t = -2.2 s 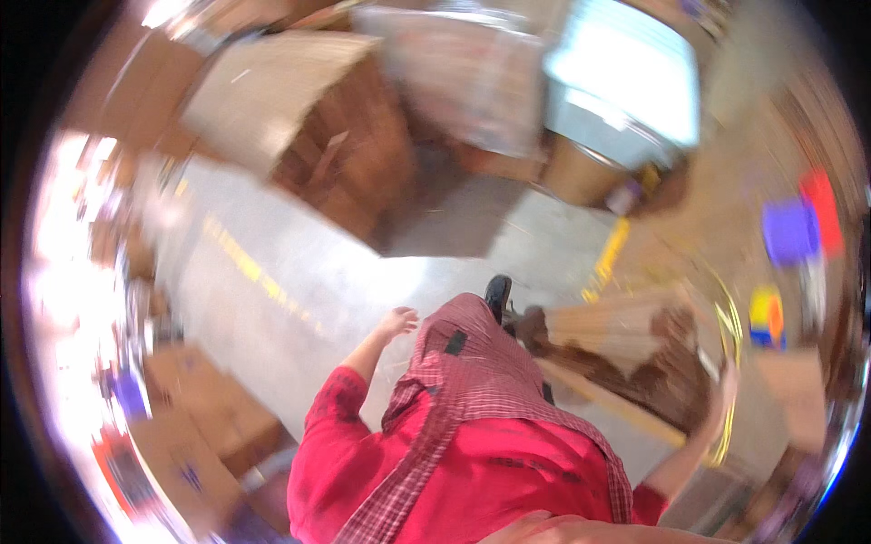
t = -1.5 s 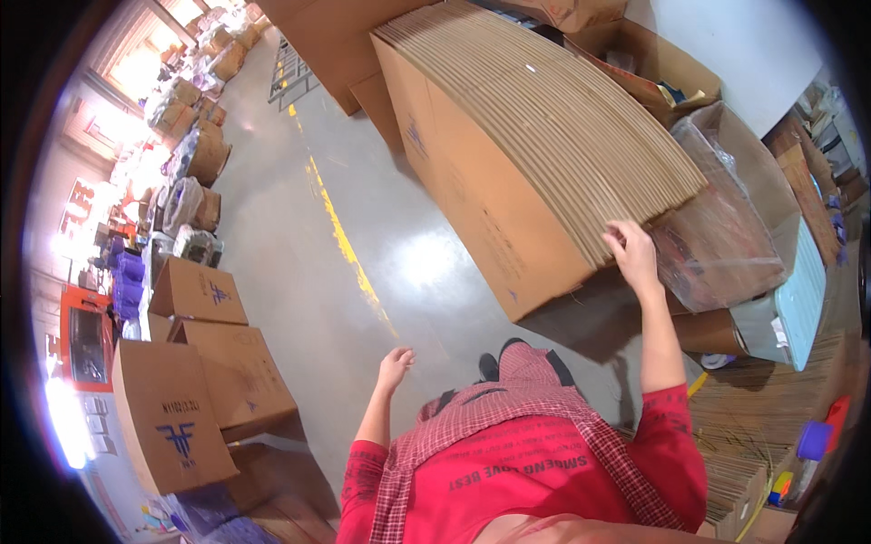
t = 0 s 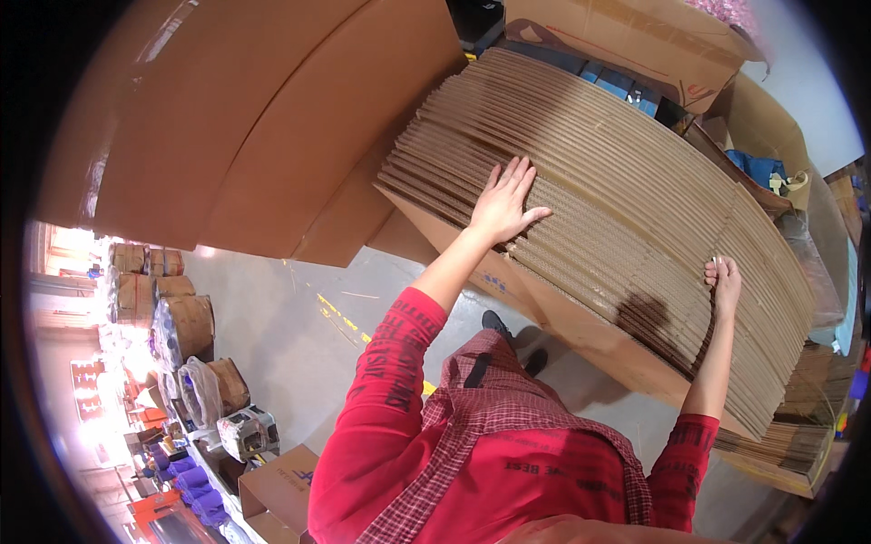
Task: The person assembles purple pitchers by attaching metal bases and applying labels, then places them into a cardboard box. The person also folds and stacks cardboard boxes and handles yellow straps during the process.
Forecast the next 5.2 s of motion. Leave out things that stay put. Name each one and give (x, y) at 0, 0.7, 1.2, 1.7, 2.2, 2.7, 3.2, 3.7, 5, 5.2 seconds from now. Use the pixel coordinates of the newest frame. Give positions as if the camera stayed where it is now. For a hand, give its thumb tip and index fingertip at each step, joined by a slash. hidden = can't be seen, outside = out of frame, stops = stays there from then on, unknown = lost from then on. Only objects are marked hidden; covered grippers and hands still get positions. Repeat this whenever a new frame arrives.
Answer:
small white chalk piece: (716, 258) (720, 326) (577, 392) (602, 328) (584, 322) (564, 315) (544, 308) (548, 254) (556, 263) (558, 264)
stack of flattened cardboard boxes: (572, 258) (529, 392) (513, 409) (480, 400) (441, 359) (483, 387) (449, 395) (434, 369) (434, 366) (453, 372)
left hand: (548, 213)/(531, 165) (440, 316)/(443, 292) (422, 432)/(430, 405) (533, 275)/(537, 243) (432, 419)/(434, 389) (421, 426)/(421, 395) (516, 278)/(511, 250) (430, 417)/(435, 393) (445, 427)/(453, 398) (441, 425)/(452, 398)
right hand: (719, 257)/(714, 259) (718, 320)/(716, 314) (577, 391)/(579, 392) (626, 318)/(626, 310) (554, 263)/(556, 264) (587, 393)/(592, 391) (582, 294)/(583, 280) (566, 256)/(566, 256) (550, 270)/(552, 272) (579, 278)/(580, 279)

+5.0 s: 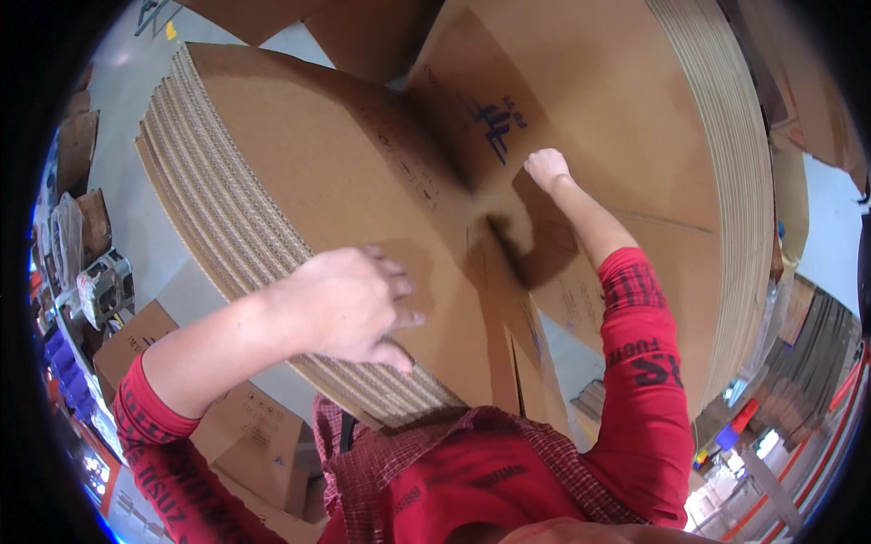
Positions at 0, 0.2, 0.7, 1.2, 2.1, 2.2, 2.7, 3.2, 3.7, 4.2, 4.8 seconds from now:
small white chalk piece: (556, 165) (556, 167) (551, 169) (542, 172) (523, 299) (520, 311) hidden hidden hidden (667, 320) hidden
stack of flattened cardboard boxes: (354, 238) (376, 252) (391, 295) (386, 304) (364, 294) (352, 312) (357, 276) (357, 276) (357, 276) (357, 276) (363, 260)
left hand: (398, 373)/(410, 317) (386, 366)/(404, 314) (403, 341)/(411, 282) (519, 250)/(520, 160) (385, 335)/(396, 268) (481, 290)/(494, 215) outside/(386, 524) unknown
right hand: (536, 169)/(535, 172) (562, 194)/(561, 196) (506, 327)/(510, 331) (549, 182)/(557, 178) (504, 326)/(506, 329) (533, 308)/(533, 315) (509, 175)/(511, 177) (528, 244)/(530, 246) (493, 331)/(496, 334) (664, 323)/(665, 319) (515, 176)/(517, 178)

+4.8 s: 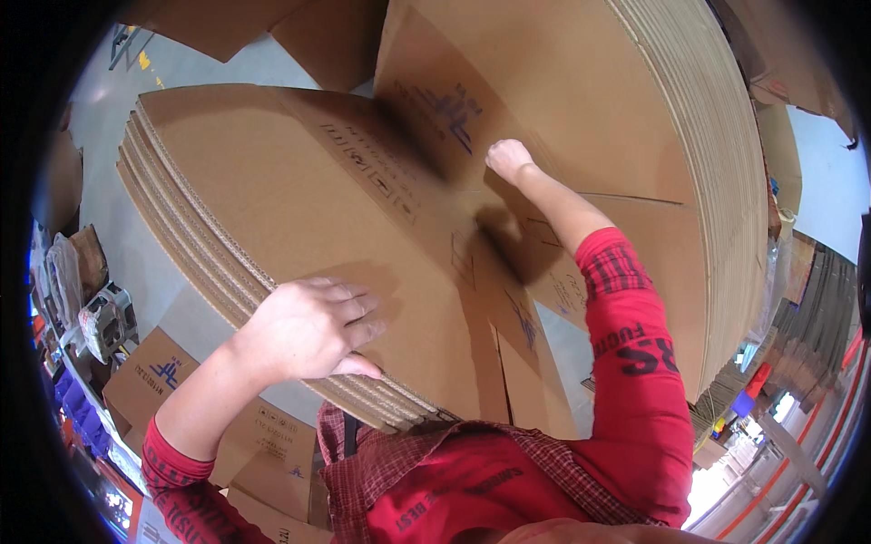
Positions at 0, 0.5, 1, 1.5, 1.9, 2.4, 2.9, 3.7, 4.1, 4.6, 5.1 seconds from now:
small white chalk piece: hidden hidden (686, 250) (648, 246) (623, 243) (597, 241) hidden hidden (684, 193) hidden hidden
stack of flattened cardboard boxes: (354, 258) (379, 284) (390, 326) (340, 259) (387, 274) (414, 342) (333, 251) (379, 291) (435, 244) (364, 243) (341, 295)
left hand: (379, 373)/(376, 317) (340, 389)/(346, 336) (557, 180)/(580, 134) (342, 387)/(353, 330) (323, 393)/(337, 335) (502, 230)/(521, 172) (369, 372)/(373, 319) (370, 352)/(372, 291) (475, 325)/(505, 250) (384, 380)/(393, 339) (337, 365)/(351, 353)
right hand: (498, 159)/(500, 161) (491, 313)/(496, 312) (661, 247)/(658, 244) (499, 161)/(503, 167) (495, 301)/(500, 303) (593, 250)/(589, 251) (490, 166)/(491, 168) (490, 320)/(496, 323) (668, 196)/(665, 183) (504, 166)/(506, 170) (489, 320)/(494, 323)

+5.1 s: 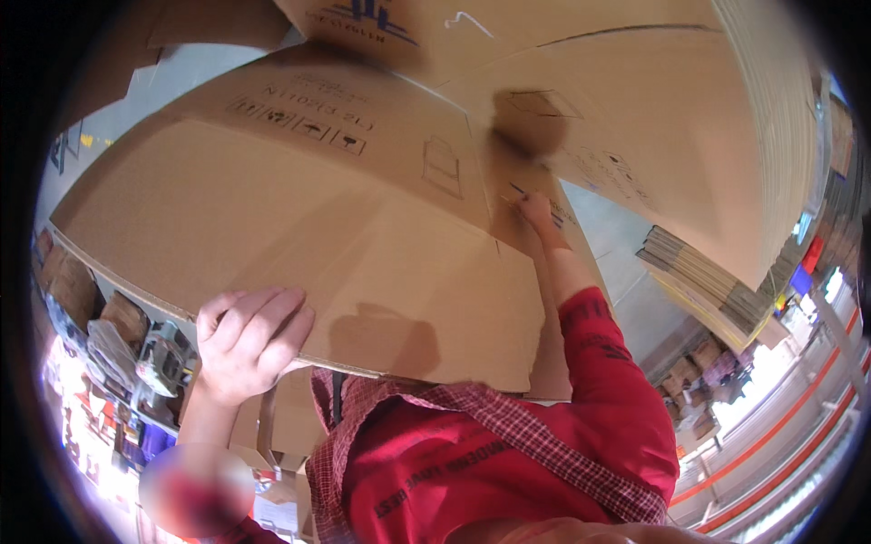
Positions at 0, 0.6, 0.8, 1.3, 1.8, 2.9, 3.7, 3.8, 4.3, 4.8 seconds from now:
small white chalk piece: hidden (122, 384) (383, 79) (595, 122) (804, 270) (750, 269) (727, 283) (711, 296) (819, 221) (810, 272)
stack of flattened cardboard boxes: (340, 231) (537, 19) stops
left hand: (300, 331)/(305, 314) (315, 165)/(290, 107) (348, 267)/(336, 246) (427, 283)/(415, 267) (434, 169)/(433, 139) (410, 260)/(410, 239) (467, 294)/(461, 276) (465, 288)/(457, 272) (476, 215)/(469, 201) (694, 279)/(699, 273)
right hand: (515, 206)/(522, 207) (554, 15)/(562, 11) (439, 66)/(438, 65) (532, 111)/(535, 109) (733, 191)/(726, 179) (702, 202)/(703, 207) (682, 216)/(683, 221) (670, 231)/(671, 232) (788, 148)/(788, 143) (751, 284)/(747, 284)

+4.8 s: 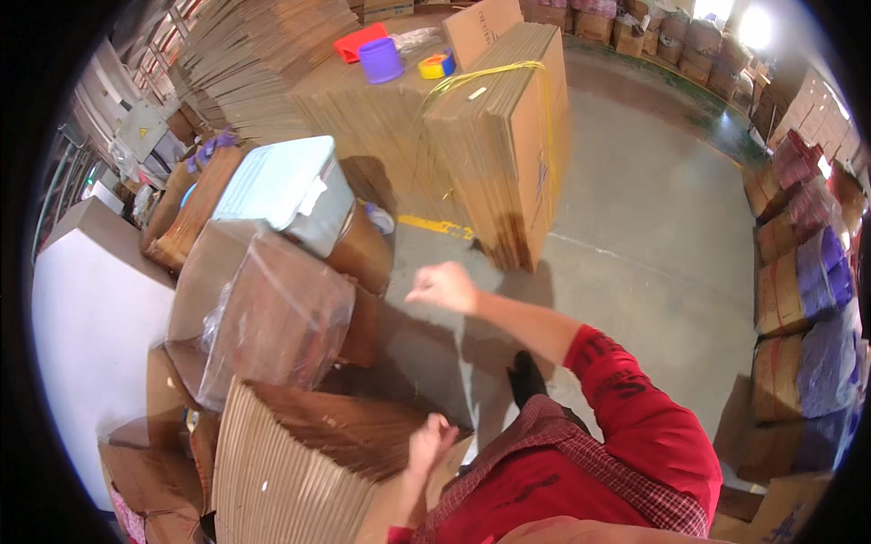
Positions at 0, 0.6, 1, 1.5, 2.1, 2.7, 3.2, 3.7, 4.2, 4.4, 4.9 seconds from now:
bundle of yellow straps: (490, 72) (490, 72) (497, 84) (522, 26) (466, 175) (465, 370) (484, 339) (485, 294) (367, 245) (343, 189) (354, 101)
left hand: (456, 426)/(444, 422) (558, 65)/(554, 58) (520, 82)/(518, 67) (550, 33)/(522, 23) (489, 148)/(471, 167) (440, 371)/(435, 359) (491, 351)/(489, 362) (494, 326)/(489, 331) (364, 236)/(363, 236) (340, 183)/(337, 184) (356, 104)/(358, 100)
right hand: (406, 303)/(416, 295) (525, 128)/(524, 123) (520, 80)/(512, 73) (512, 12)/(504, 11) (458, 129)/(454, 136) (522, 298)/(494, 340) (500, 298)/(495, 296) (468, 306)/(460, 307) (394, 226)/(380, 225) (367, 167)/(355, 164) (367, 100)/(357, 88)

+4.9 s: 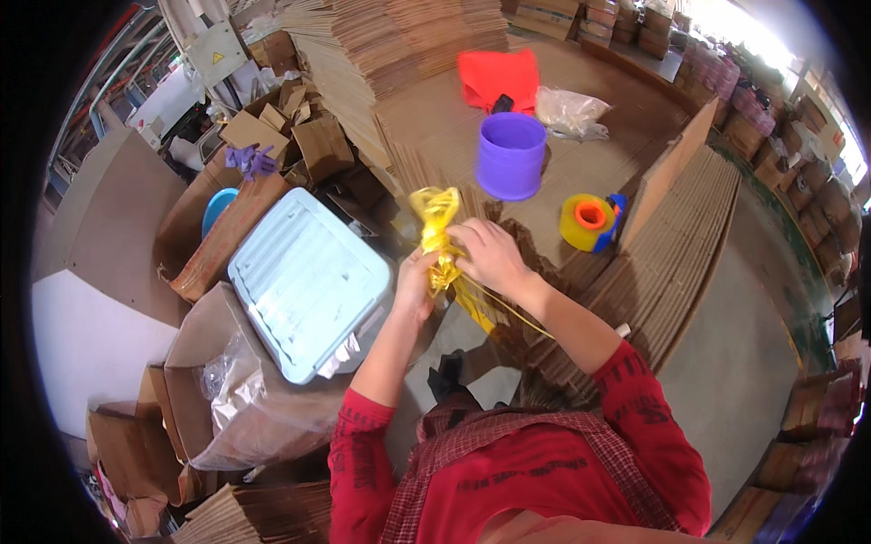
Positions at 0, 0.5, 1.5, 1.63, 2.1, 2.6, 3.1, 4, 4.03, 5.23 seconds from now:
bundle of yellow straps: (440, 245) (461, 170) hidden hidden hidden hidden hidden hidden hidden hidden
white utility knife: (622, 330) (622, 330) (647, 475) outside outside outside outside hidden hidden hidden
left hand: (441, 254)/(447, 242) (438, 161)/(445, 158) (623, 348)/(634, 341) (630, 416)/(641, 414) (620, 534)/(625, 528) outside outside unknown
right hand: (459, 256)/(451, 235) (465, 190)/(471, 181) (634, 470)/(641, 470) outside outside outside outside unknown

